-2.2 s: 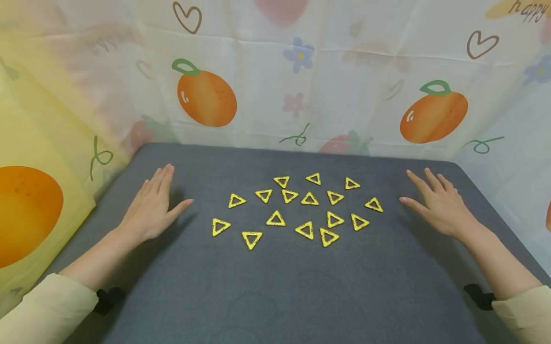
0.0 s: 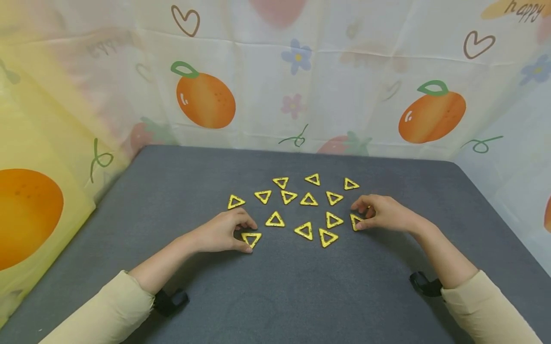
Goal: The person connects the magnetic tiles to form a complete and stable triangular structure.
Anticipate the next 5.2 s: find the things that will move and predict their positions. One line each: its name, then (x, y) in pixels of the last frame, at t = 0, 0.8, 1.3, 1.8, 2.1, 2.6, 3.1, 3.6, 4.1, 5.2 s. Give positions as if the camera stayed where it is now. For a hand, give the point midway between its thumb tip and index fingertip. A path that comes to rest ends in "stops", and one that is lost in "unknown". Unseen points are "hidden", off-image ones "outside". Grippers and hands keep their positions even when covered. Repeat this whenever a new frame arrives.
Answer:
yellow and red triangular magnetic tile: (357, 222) (358, 222) (358, 222) (359, 222) (358, 218) (342, 220) (317, 234) (295, 252) (290, 260) (288, 263)
right hand: (347, 218) (348, 221) (348, 222) (353, 220) (352, 216) (335, 218) (312, 232) (291, 250) (285, 258) (283, 262)

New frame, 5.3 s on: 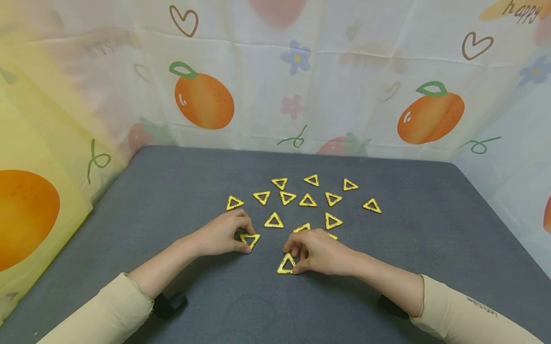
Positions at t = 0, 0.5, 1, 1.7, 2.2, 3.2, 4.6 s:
yellow and red triangular magnetic tile: (250, 241) (250, 241) (252, 240) (271, 250) (276, 254) (281, 258) (282, 259)
left hand: (248, 244) (248, 244) (253, 244) (271, 254) (273, 258) (275, 262) (276, 262)

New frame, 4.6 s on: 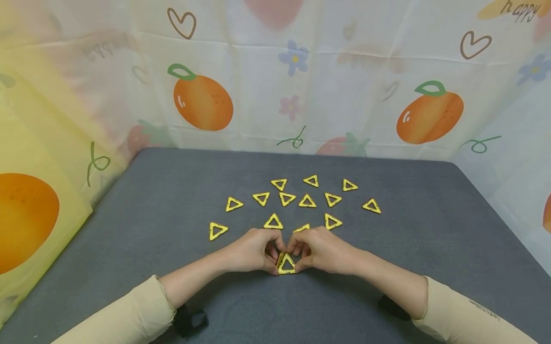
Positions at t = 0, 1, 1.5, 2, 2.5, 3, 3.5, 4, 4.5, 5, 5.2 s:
yellow and red triangular magnetic tile: (303, 231) (303, 231) (303, 233) (303, 232) (303, 231) (301, 232) (301, 242) (300, 254) (297, 257) stops
right hand: (287, 262) (307, 220) (300, 231) (298, 233) (297, 233) (296, 229) (297, 239) (295, 251) (293, 256) (292, 260) (290, 260)

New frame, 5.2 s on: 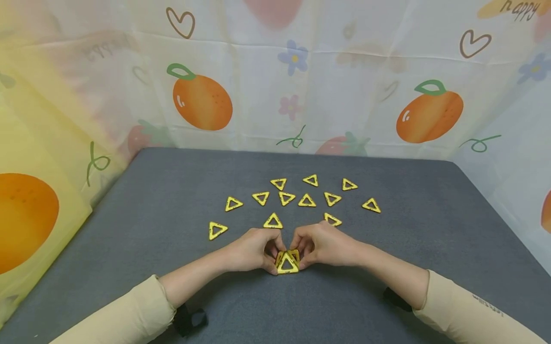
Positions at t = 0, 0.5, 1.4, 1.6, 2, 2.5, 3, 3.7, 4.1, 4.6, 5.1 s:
right hand: (290, 259) (288, 260) (287, 261) (287, 261) (287, 260) (298, 236) (316, 224) (316, 235) stops

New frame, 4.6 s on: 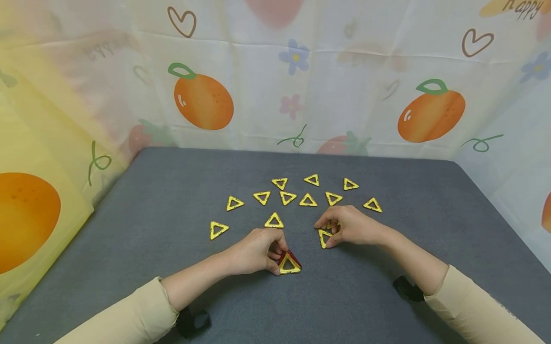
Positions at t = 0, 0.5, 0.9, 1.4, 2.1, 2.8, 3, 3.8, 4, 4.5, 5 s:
yellow and red triangular magnetic tile: (326, 238) (326, 238) (326, 238) (325, 240) (321, 238) (313, 239) (311, 244) (295, 248) (293, 251) (291, 263) (290, 264)
right hand: (314, 237) (314, 237) (315, 238) (315, 235) (311, 234) (308, 241) (309, 244) (291, 246) (288, 249) (284, 260) (285, 260)

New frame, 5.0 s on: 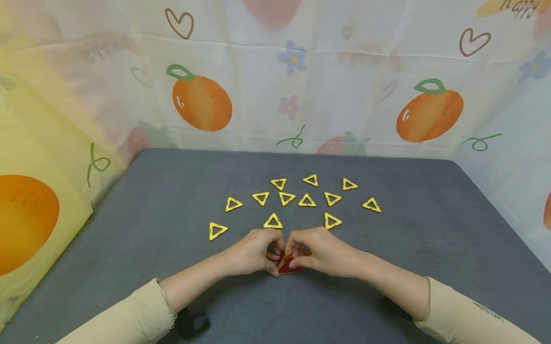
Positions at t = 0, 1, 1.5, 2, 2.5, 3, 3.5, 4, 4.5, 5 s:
yellow and red triangular magnetic tile: (288, 269) (288, 269) (288, 269) (288, 269) (288, 269) (288, 269) (288, 269) (288, 270) (293, 263) (318, 237)
yellow and red triangular magnetic tile: (282, 263) (283, 262) (284, 262) (284, 262) (284, 263) (284, 262) (284, 262) (285, 262) (290, 255) (314, 231)
yellow and red triangular magnetic tile: hidden (293, 260) (293, 260) (292, 260) (292, 261) (293, 260) (293, 260) (294, 260) (298, 253) (322, 229)
yellow and red triangular magnetic tile: (288, 265) (288, 265) (289, 264) (289, 264) (289, 264) (289, 264) (290, 264) (290, 265) (295, 257) (319, 232)
left hand: (277, 265) (278, 267) (278, 266) (279, 266) (278, 265) (279, 266) (279, 266) (279, 265) (285, 258) (308, 236)
right hand: (283, 261) (287, 267) (289, 267) (289, 267) (289, 267) (290, 266) (291, 266) (290, 267) (296, 260) (318, 234)

